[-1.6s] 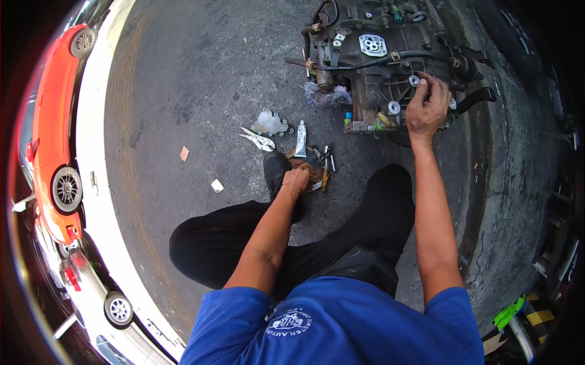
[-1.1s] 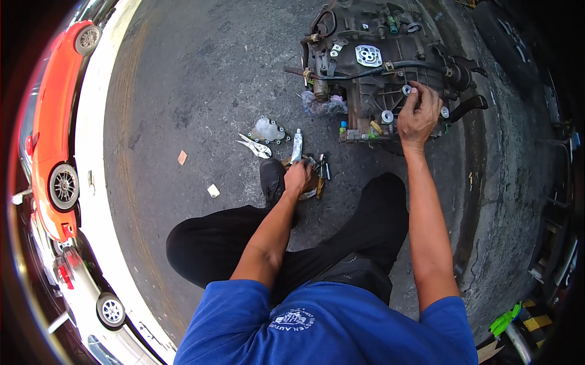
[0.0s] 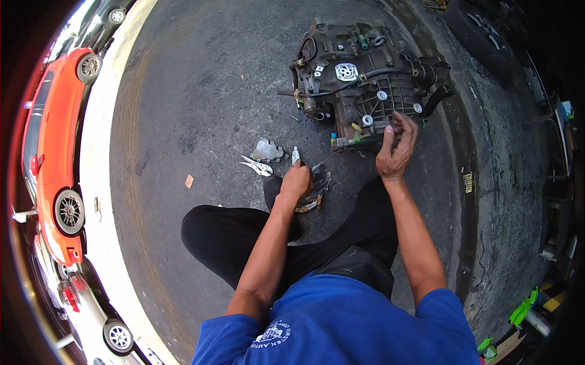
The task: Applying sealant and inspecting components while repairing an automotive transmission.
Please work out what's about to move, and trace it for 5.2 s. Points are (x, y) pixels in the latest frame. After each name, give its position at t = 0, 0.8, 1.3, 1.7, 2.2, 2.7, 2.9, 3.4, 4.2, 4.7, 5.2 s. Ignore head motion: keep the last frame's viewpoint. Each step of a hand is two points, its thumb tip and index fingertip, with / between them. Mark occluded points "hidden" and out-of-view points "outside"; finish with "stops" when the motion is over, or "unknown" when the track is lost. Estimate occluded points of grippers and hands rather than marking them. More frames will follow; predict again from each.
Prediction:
blue-grey cloth rag: (318, 179) (332, 188) (379, 151) (348, 64) (352, 75) (353, 78) (353, 78) (352, 68) (385, 74) (378, 78) (384, 73)
left hand: (314, 176)/(309, 174) (351, 157)/(343, 154) (339, 166)/(330, 157) (344, 173)/(341, 163) (337, 170)/(337, 155) stops
right hand: (390, 129)/(393, 118) (341, 180)/(351, 154) (385, 147)/(387, 130) (358, 64)/(357, 57) (359, 66)/(358, 67) (359, 71)/(358, 71) (359, 73)/(358, 72) (357, 66)/(354, 62) (360, 63)/(360, 61) (357, 70)/(357, 68) (361, 71)/(360, 71)

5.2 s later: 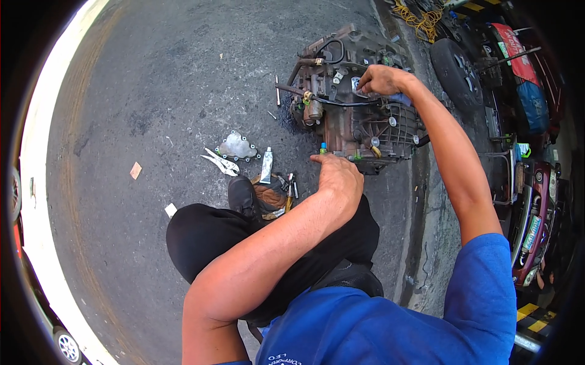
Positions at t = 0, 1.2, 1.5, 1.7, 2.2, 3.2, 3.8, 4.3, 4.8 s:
blue-grey cloth rag: (399, 98) (402, 98) (402, 103) (398, 100) (397, 99) (359, 86) (360, 94) (387, 96) (412, 99)
right hand: (369, 86)/(364, 84) (380, 81)/(373, 79) (378, 84)/(372, 80) (378, 88)/(371, 84) (377, 93)/(372, 92) (366, 91)/(359, 87) (369, 95)/(361, 94) (374, 96)/(374, 97) (380, 92)/(382, 88)

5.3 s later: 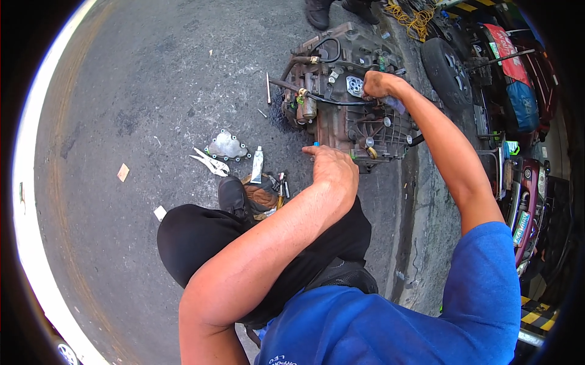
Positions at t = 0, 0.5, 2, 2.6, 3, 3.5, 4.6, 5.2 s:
blue-grey cloth rag: (393, 103) (389, 105) (386, 100) (357, 82) (424, 111) (391, 128) (380, 123) (386, 126)
left hand: (335, 178)/(333, 161) (335, 176)/(332, 161) (334, 178)/(332, 162) (335, 177)/(332, 161) (330, 171)/(324, 160) (327, 166)/(321, 137) (358, 163)/(359, 130) (277, 210)/(271, 191)
right hand: (366, 92)/(371, 91) (363, 95)/(367, 94) (352, 77)/(352, 75) (354, 78)/(352, 75) (428, 97)/(424, 87) (390, 132)/(403, 121) (371, 130)/(389, 113) (375, 128)/(392, 113)

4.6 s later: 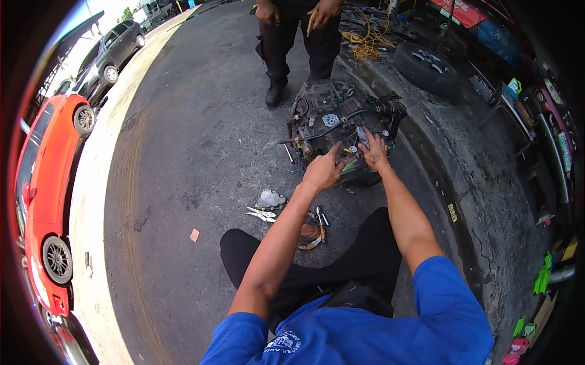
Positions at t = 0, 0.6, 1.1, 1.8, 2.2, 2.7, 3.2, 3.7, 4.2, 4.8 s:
blue-grey cloth rag: (363, 137) (369, 137) (366, 135) (373, 134) (374, 133) (374, 133) (372, 133) (373, 134) (369, 134) (362, 134)
left hand: (343, 165)/(335, 145) (315, 233)/(309, 222) (312, 232)/(306, 220) (320, 231)/(316, 219) (321, 232)/(317, 219) (321, 233)/(318, 220) (322, 233)/(319, 221) (323, 234)/(320, 221) (318, 233)/(314, 221) (309, 199)/(300, 182)

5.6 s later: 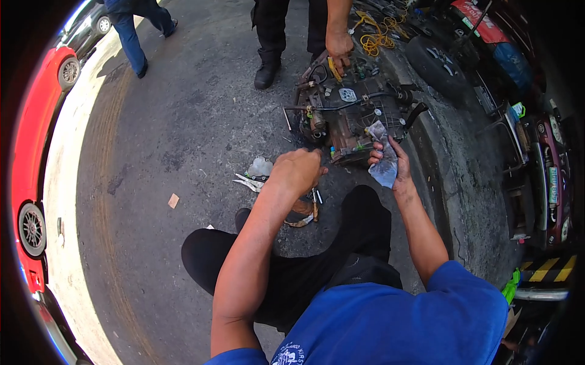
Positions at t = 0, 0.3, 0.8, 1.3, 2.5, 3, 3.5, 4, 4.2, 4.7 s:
blue-grey cloth rag: (383, 157) (353, 175) (341, 201) (337, 204) (379, 102) (379, 102) (380, 101) hidden hidden hidden
left hand: (325, 170)/(315, 157) (350, 159)/(337, 149) (331, 182)/(320, 168) (325, 193)/(313, 179) (330, 194)/(317, 185) (327, 194)/(316, 184) (329, 194)/(314, 186) (329, 196)/(317, 185) stops
right hand: (391, 137)/(380, 135) (355, 147)/(343, 139) (321, 171)/(315, 161) (314, 172)/(308, 166) (358, 91)/(355, 91) (356, 97)/(358, 98) (357, 88)/(353, 88) (353, 95)/(349, 94) (352, 99)/(349, 99) (351, 99)/(349, 99)

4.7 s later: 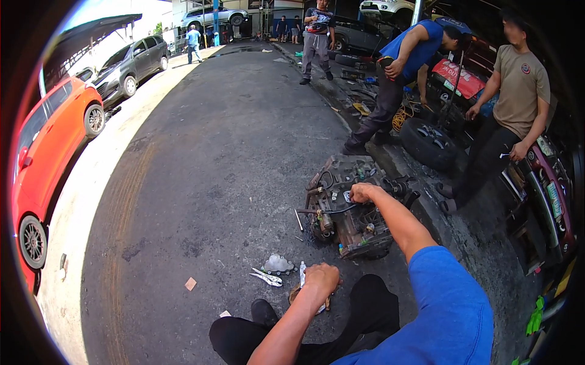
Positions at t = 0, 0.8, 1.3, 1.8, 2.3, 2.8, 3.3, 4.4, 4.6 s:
blue-grey cloth rag: hidden (386, 193) (354, 238) (345, 250) (344, 253) (352, 270) (399, 271) (377, 276) (373, 277)
left hand: (341, 283)/(331, 277) (341, 281)/(329, 275) (359, 245)/(355, 243) (348, 248)/(340, 249) (346, 245)/(337, 240) (353, 265)/(338, 269) (329, 297)/(320, 287) (394, 254)/(379, 244) (377, 285)/(377, 264)
right hand: (354, 198)/(353, 198) (376, 181)/(377, 176) (357, 230)/(355, 215) (351, 248)/(345, 247) (347, 254)/(349, 250) (365, 255)/(368, 253) (402, 270)/(404, 269) (381, 257)/(371, 263) (355, 259)/(341, 259)

